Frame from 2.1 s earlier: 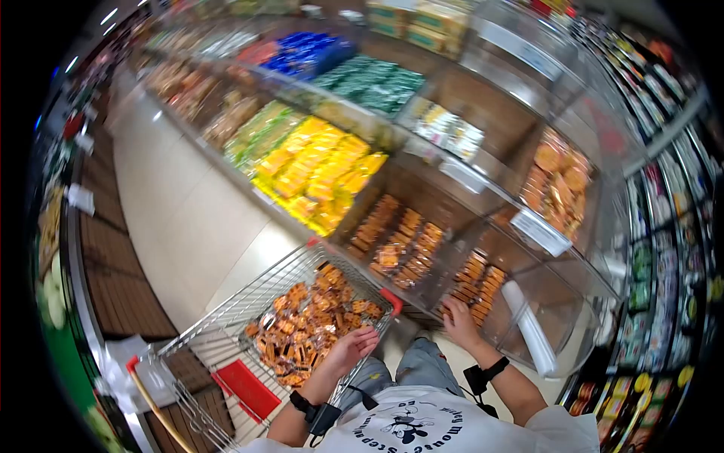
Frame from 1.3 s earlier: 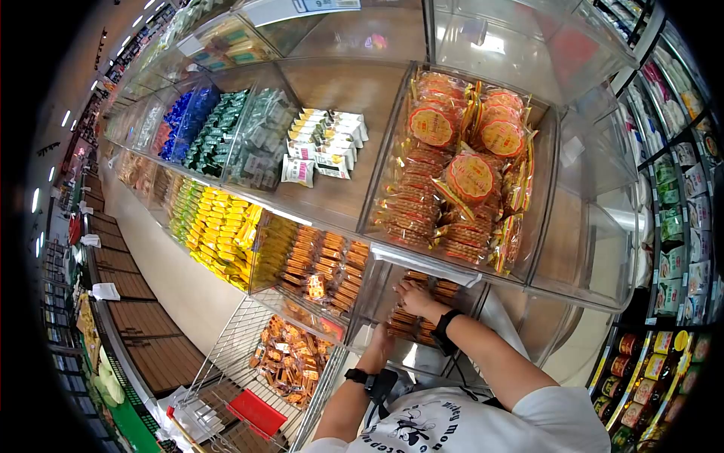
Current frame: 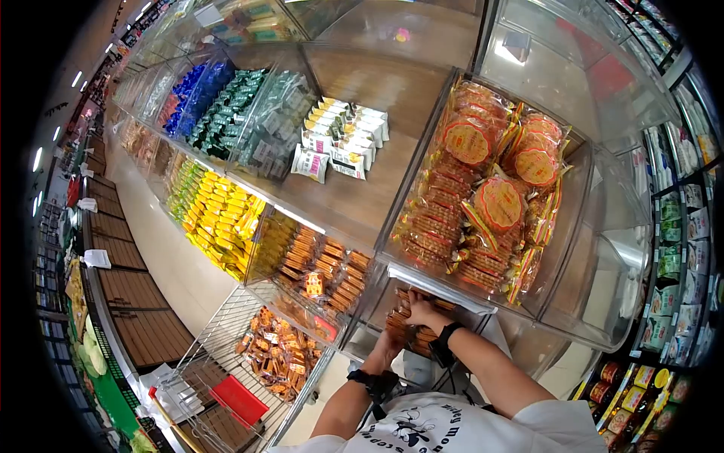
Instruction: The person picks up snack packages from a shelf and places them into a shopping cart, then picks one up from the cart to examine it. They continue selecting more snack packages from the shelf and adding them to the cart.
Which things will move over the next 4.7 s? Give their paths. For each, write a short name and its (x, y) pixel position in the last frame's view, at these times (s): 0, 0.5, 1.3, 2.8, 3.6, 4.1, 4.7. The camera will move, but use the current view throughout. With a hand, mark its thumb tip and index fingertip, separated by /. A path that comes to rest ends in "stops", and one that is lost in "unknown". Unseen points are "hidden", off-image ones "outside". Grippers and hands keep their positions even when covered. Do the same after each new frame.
bunch of orange snack packets: (399, 320) (401, 319) (285, 359) hidden hidden hidden hidden
bunch of orange snack packets: (420, 281) (420, 281) (420, 281) hidden (396, 306) (279, 378) hidden
left hand: (398, 330)/(403, 325) (394, 344)/(395, 340) (273, 391)/(273, 390) (399, 299)/(406, 299) (377, 334)/(378, 320) (268, 408)/(267, 397) (270, 400)/(274, 387)
right hand: (403, 324)/(410, 291) (401, 333)/(408, 295) (270, 378)/(257, 355) (424, 310)/(428, 291) (391, 330)/(405, 293) (278, 405)/(259, 378) (278, 405)/(264, 389)

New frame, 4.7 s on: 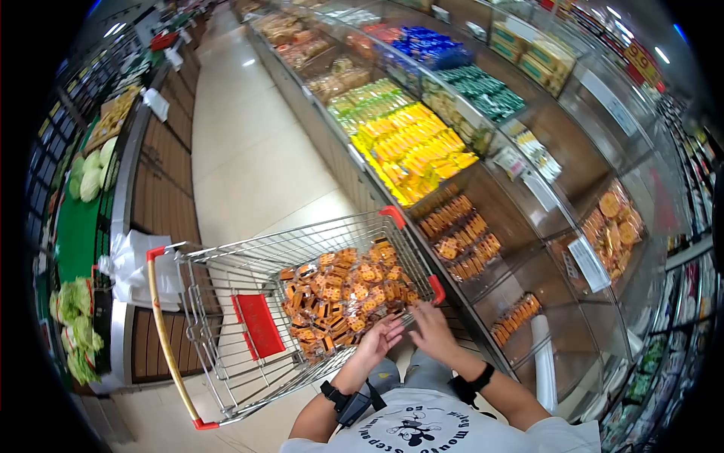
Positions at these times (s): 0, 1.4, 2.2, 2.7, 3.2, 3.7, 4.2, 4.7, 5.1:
bunch of orange snack packets: (506, 326) (508, 317) (503, 320) (510, 315) (519, 283) (368, 320) hidden hidden hidden
bunch of orange snack packets: (526, 306) (526, 306) (526, 306) (526, 306) (526, 306) (526, 306) (526, 306) (528, 307) (506, 321)
left hand: (389, 328)/(395, 316) (511, 313)/(512, 308) (500, 322)/(505, 320) (508, 314)/(510, 303) (507, 304)/(508, 269) (366, 336)/(353, 309) (419, 319)/(426, 306) (510, 322)/(510, 325) (504, 321)/(506, 323)
right hand: (414, 332)/(415, 308) (508, 315)/(508, 320) (507, 313)/(506, 314) (523, 307)/(509, 314) (527, 293)/(529, 285) (376, 320)/(382, 308) (450, 320)/(453, 308) (531, 303)/(539, 302) (520, 303)/(521, 306)

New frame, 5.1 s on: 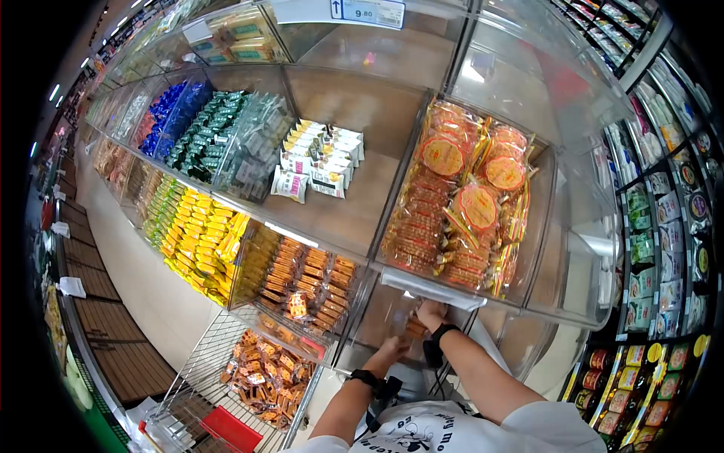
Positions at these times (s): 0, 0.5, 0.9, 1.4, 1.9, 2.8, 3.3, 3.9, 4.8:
bunch of orange snack packets: (417, 325) (412, 332) (382, 340) (252, 400) hidden hidden hidden hidden hidden
orange snack packet with black stripe: hidden hidden hidden hidden (215, 451) outside outside hidden hidden
left hand: (404, 340)/(409, 339) (401, 336)/(409, 337) (369, 352)/(355, 339) (245, 428)/(224, 418) outside outside unknown
right hand: (422, 301)/(428, 299) (410, 317)/(415, 313) (392, 324)/(396, 324) (270, 384)/(275, 386) (224, 442)/(225, 444) outside outside outside outside

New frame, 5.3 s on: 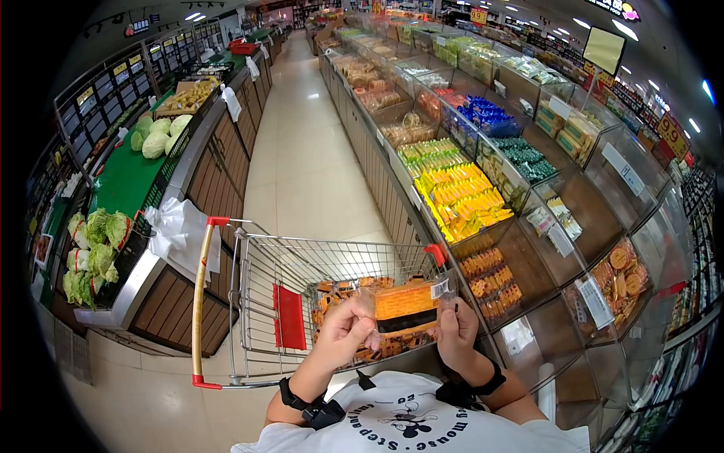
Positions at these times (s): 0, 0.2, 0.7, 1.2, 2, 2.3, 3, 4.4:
orange snack packet with black stripe: (406, 308) (402, 308) (398, 305) (399, 311) (406, 317) (408, 319) (419, 299) (425, 292)
left hand: (368, 320)/(366, 327) (360, 318)/(361, 324) (358, 307)/(359, 314) (358, 318)/(356, 324) (361, 322)/(365, 328) (364, 322)/(365, 329) (380, 303)/(381, 311) (396, 320)/(392, 318)
right hand: (445, 309)/(443, 323) (440, 315)/(436, 327) (436, 311)/(431, 327) (432, 319)/(438, 328) (438, 328)/(447, 335) (439, 331)/(452, 337) (468, 307)/(455, 326) (434, 322)/(435, 304)

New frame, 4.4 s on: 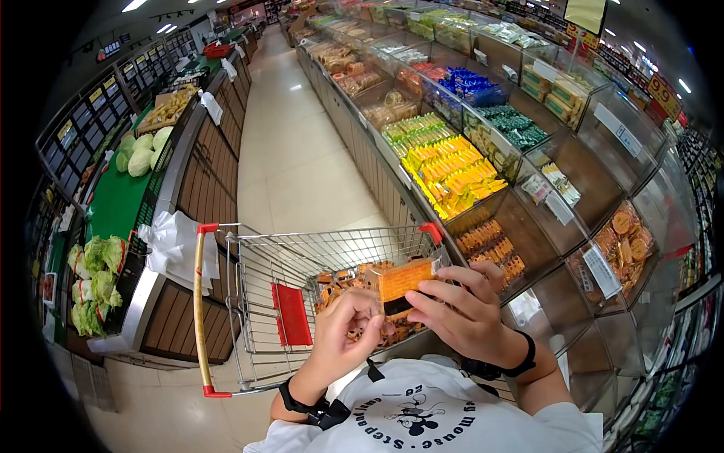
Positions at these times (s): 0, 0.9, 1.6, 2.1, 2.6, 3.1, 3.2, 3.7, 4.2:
orange snack packet with black stripe: (406, 285) (409, 288) (406, 297) (401, 297) (414, 310) (413, 314) (413, 315) (413, 291) (421, 298)
left hand: (379, 317)/(375, 316) (393, 327)/(385, 316) (393, 325)/(389, 317) (381, 319)/(374, 316) (393, 331)/(379, 325) (393, 335)/(379, 326) (391, 335)/(379, 328) (389, 322)/(377, 319) (390, 316)/(379, 313)
right hand: (419, 317)/(417, 299) (413, 329)/(412, 307) (416, 316)/(417, 305) (421, 319)/(427, 309) (441, 307)/(450, 307) (440, 310)/(450, 306) (442, 310)/(451, 306) (418, 330)/(413, 309) (492, 309)/(496, 296)

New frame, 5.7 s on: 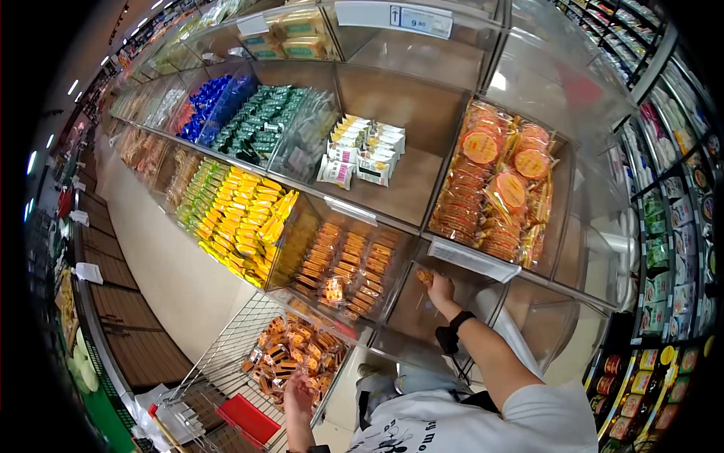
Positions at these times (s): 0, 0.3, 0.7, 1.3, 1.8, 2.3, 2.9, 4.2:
orange snack packet with black stripe: hidden hidden hidden hidden hidden (294, 355) (237, 379) outside
left hand: (292, 377)/(299, 374) (308, 385)/(314, 380) (312, 387)/(314, 380) (299, 407)/(300, 399) (288, 419)/(285, 415) (272, 416)/(271, 413) (242, 411)/(254, 406) unknown
right hand: (427, 281)/(433, 274) (427, 271)/(425, 260) (425, 278)/(421, 265) (415, 292)/(417, 280) (352, 339)/(340, 329) (300, 358)/(307, 360) (248, 379)/(248, 377) outside

